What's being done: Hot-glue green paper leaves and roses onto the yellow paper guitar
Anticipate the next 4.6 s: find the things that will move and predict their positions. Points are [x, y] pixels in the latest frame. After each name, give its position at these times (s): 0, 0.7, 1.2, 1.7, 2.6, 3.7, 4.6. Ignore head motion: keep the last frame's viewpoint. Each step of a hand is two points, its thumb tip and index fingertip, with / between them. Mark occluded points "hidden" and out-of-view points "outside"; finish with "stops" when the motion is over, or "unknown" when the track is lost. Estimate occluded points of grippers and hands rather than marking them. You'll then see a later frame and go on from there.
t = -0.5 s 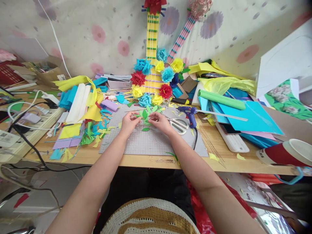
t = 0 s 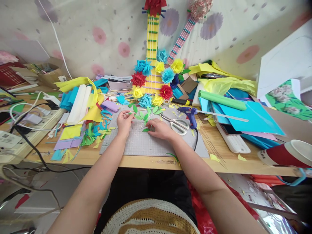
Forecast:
green paper leaf sprig: [135, 109] [143, 116] stops
left hand: [134, 114]/[129, 112] [142, 118]/[137, 115] [143, 119]/[139, 115] [143, 118]/[139, 115] [142, 117]/[139, 115] [143, 117]/[139, 115] [145, 119]/[140, 115]
right hand: [150, 131]/[146, 128] [153, 121]/[154, 116] [150, 124]/[151, 120] [153, 119]/[152, 115] [148, 117]/[150, 116] stops

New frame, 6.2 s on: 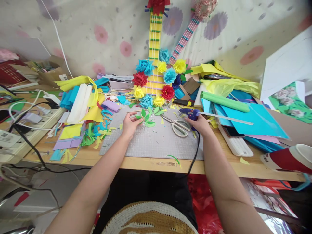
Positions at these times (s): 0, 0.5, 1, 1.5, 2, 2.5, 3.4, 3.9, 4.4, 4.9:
blue hot glue gun: [191, 114] [195, 111] [163, 108] [159, 112] [159, 112] [159, 112] [159, 117] stops
right hand: [185, 118]/[190, 117] [187, 114]/[188, 116] [152, 115]/[156, 113] [148, 118]/[152, 115] [148, 119]/[152, 116] [149, 118]/[153, 116] [154, 122]/[155, 121] stops

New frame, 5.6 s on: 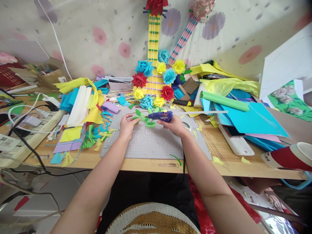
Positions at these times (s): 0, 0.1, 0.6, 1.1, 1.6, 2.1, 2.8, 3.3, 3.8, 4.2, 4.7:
blue hot glue gun: [163, 116] [169, 113] [188, 113] stops
green paper leaf sprig: [137, 115] [137, 115] [138, 115] [141, 116] [143, 118] stops
left hand: [139, 118]/[132, 115] [139, 118]/[132, 116] [140, 118]/[133, 115] [143, 120]/[136, 115] [145, 122]/[138, 116] stops
right hand: [157, 121]/[159, 120] [163, 118]/[165, 119] [181, 116]/[186, 116] [173, 124]/[180, 125] [148, 124]/[148, 123] [149, 123]/[149, 125] [149, 124]/[149, 125] [150, 124]/[149, 126] [149, 123]/[149, 125] [148, 121]/[151, 126] [148, 121]/[150, 125]

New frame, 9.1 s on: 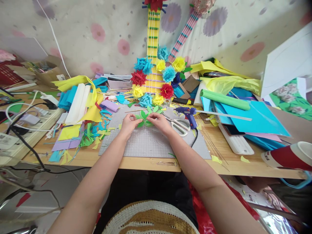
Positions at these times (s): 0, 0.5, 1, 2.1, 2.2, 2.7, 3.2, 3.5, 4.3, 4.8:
right hand: [147, 118]/[148, 120] [147, 118]/[148, 120] [146, 119]/[148, 121] [147, 118]/[149, 121] [147, 118]/[149, 121] [147, 118]/[149, 121] [148, 115]/[150, 118] [155, 118]/[157, 119] [219, 130]/[248, 121] [220, 135]/[245, 123]

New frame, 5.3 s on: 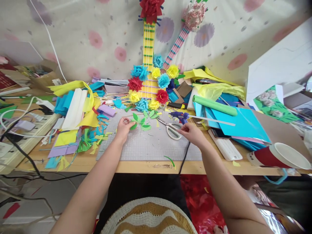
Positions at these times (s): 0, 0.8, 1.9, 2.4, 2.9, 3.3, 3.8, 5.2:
yellow paper guitar with roses: [149, 82] [149, 82] [149, 82] [148, 81] [147, 80] [143, 76] [122, 80] [131, 128]
green paper leaf sprig: [135, 122] [139, 120] [130, 100] [130, 99] [129, 99] [119, 89] [112, 83] [115, 109]
left hand: [136, 122]/[128, 120] [139, 120]/[135, 116] [131, 100]/[128, 96] [131, 99]/[128, 96] [129, 99]/[125, 96] [119, 90]/[115, 86] [110, 85]/[107, 78] [118, 109]/[115, 105]
right hand: [178, 130]/[182, 132] [151, 117]/[151, 119] [171, 83]/[172, 85] unknown

